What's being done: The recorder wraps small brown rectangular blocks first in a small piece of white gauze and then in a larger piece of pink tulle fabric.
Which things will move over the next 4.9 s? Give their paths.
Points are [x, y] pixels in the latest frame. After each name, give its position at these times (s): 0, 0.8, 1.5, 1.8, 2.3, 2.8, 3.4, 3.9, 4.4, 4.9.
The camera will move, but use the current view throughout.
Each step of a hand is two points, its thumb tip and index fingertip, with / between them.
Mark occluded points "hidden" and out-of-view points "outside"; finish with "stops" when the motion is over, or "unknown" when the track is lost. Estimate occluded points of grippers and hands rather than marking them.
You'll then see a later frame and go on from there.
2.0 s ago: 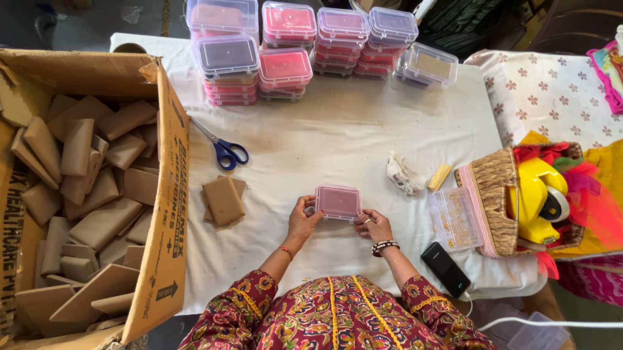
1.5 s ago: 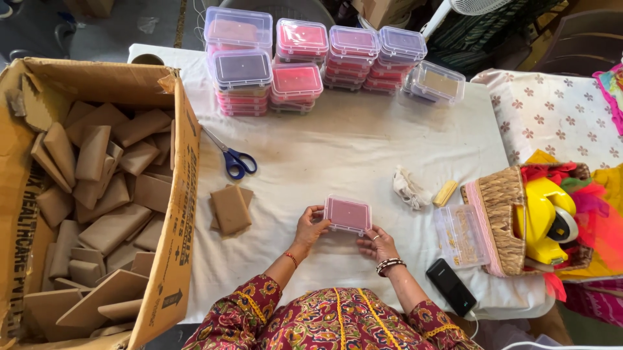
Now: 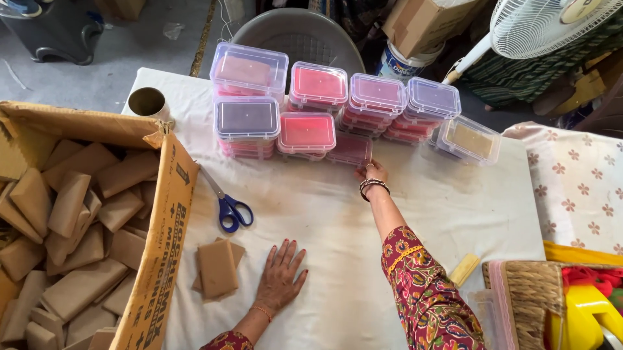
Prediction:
crumpled white gauze cloth: [423, 258] [423, 258] [423, 258] [423, 258] [423, 258] [413, 257] [374, 283] [373, 280] stops
small brown rectangular block: [217, 267] [217, 267] [217, 267] [217, 267] [217, 267] [217, 267] [224, 260] [219, 264] [299, 284] [313, 296]
left hand: [305, 271]/[302, 250] [306, 272]/[303, 249] [308, 274]/[303, 253] [307, 273]/[303, 251] [305, 271]/[301, 252] [291, 284]/[291, 269] [237, 275]/[212, 246] [230, 279]/[210, 248] [298, 295]/[298, 266] [301, 311]/[293, 270]
right hand: [367, 162]/[366, 157] [302, 176]/[302, 166] [299, 164]/[302, 145] [308, 237]/[312, 216] [377, 262]/[387, 245] [409, 280]/[415, 276] [369, 313]/[373, 304] [358, 302]/[363, 279] [367, 305]/[364, 283] [366, 305]/[366, 282]

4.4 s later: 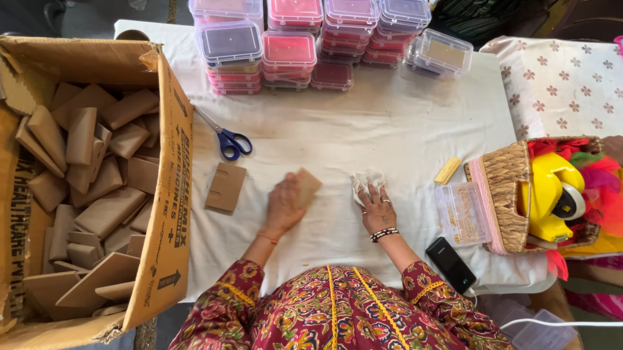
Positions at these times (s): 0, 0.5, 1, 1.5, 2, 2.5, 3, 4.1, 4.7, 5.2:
crumpled white gauze cloth: [369, 187] [369, 186] [370, 181] [392, 192] [357, 189] [349, 182] [337, 181] [313, 197] [317, 201] [344, 182]
small brown rectangular block: [302, 191] [316, 203] [315, 200] [327, 204] [329, 203] [330, 204] [328, 208] [333, 204] [333, 203] [328, 204]
left hand: [302, 201]/[298, 172] [307, 217]/[295, 182] [315, 223]/[303, 197] [320, 220]/[315, 196] [320, 207]/[320, 195] [319, 208]/[319, 197] [324, 218]/[321, 201] [302, 192]/[318, 202] [306, 193]/[318, 200] [323, 215]/[321, 199]
right hand: [364, 209]/[359, 191] [364, 209]/[361, 189] [359, 198]/[355, 183] [378, 208]/[383, 194] [353, 199]/[353, 180] [360, 196]/[347, 180] [344, 196]/[334, 186] [323, 216]/[316, 210] [326, 222]/[317, 217] [341, 196]/[337, 183]

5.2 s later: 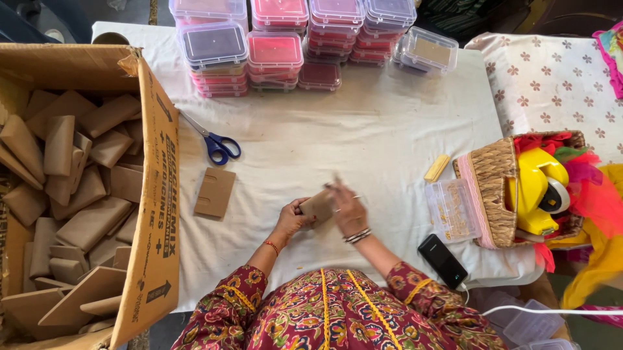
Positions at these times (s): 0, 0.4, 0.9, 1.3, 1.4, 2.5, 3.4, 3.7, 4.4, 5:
crumpled white gauze cloth: [335, 185] [340, 182] [323, 200] [318, 188] [304, 198] [360, 186] [327, 186] [331, 187] [348, 187] [339, 185]
left hand: [315, 218]/[312, 201] [313, 219]/[310, 201] [307, 205]/[310, 199] [301, 201]/[309, 200] [297, 200]/[307, 202] [307, 209]/[298, 191] [306, 203]/[311, 203] stops
right hand: [332, 199]/[327, 185] [345, 198]/[335, 186] [333, 223]/[320, 212] [324, 206]/[316, 193] [315, 215]/[303, 203] [357, 208]/[356, 190] [331, 201]/[327, 187] [340, 203]/[329, 186] [355, 204]/[346, 190] [345, 200]/[339, 185]

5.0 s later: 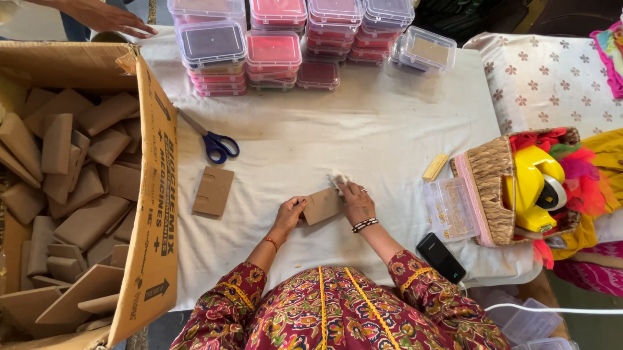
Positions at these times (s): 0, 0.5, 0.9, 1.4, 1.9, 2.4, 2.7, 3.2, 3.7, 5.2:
crumpled white gauze cloth: [340, 183] [331, 192] [298, 194] [313, 194] [333, 182] [337, 182] [310, 198] [304, 194] [354, 190] [306, 195]
right hand: [345, 198]/[339, 183] [345, 212]/[331, 197] [316, 214]/[299, 198] [333, 213]/[321, 192] [346, 206]/[333, 185] [349, 201]/[337, 185] [324, 218]/[310, 200] [320, 212]/[303, 197] [363, 212]/[355, 192] [324, 213]/[307, 196]

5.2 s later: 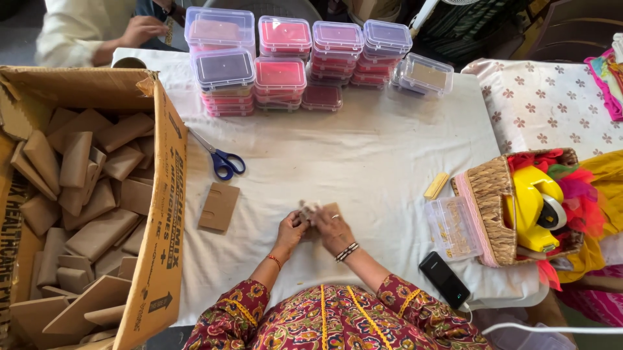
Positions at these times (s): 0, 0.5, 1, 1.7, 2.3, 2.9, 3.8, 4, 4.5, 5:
crumpled white gauze cloth: [309, 210] [306, 212] [308, 206] [314, 212] [303, 210] [323, 216] [327, 212] [330, 212] [305, 205] [315, 214]
right hand: [327, 228]/[309, 210] [321, 234]/[307, 218] [325, 224]/[311, 208] [329, 234]/[313, 222] [317, 224]/[309, 211] [338, 236]/[325, 231] [336, 232]/[325, 224] [342, 231]/[332, 224] [322, 227]/[308, 212] [331, 238]/[320, 228]

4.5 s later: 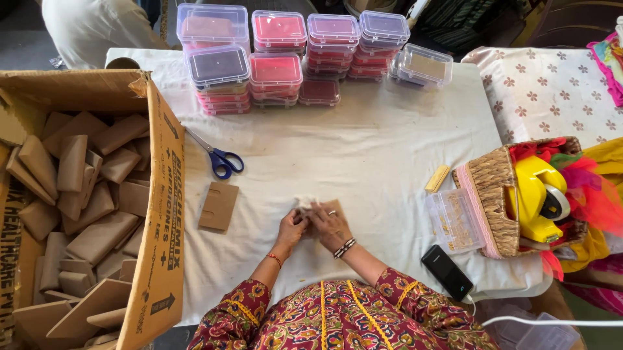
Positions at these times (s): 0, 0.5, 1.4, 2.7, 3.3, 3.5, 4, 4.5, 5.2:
crumpled white gauze cloth: [305, 203] [316, 212] [334, 195] [323, 208] [307, 208] [306, 205] [314, 214] [350, 201] [319, 196]
right hand: [323, 224]/[309, 210] [332, 236]/[320, 225] [347, 213]/[335, 200] [340, 230]/[326, 211] [321, 223]/[311, 211] [321, 227]/[306, 210] [333, 234]/[320, 226] [350, 228]/[348, 211] [332, 215]/[321, 200]

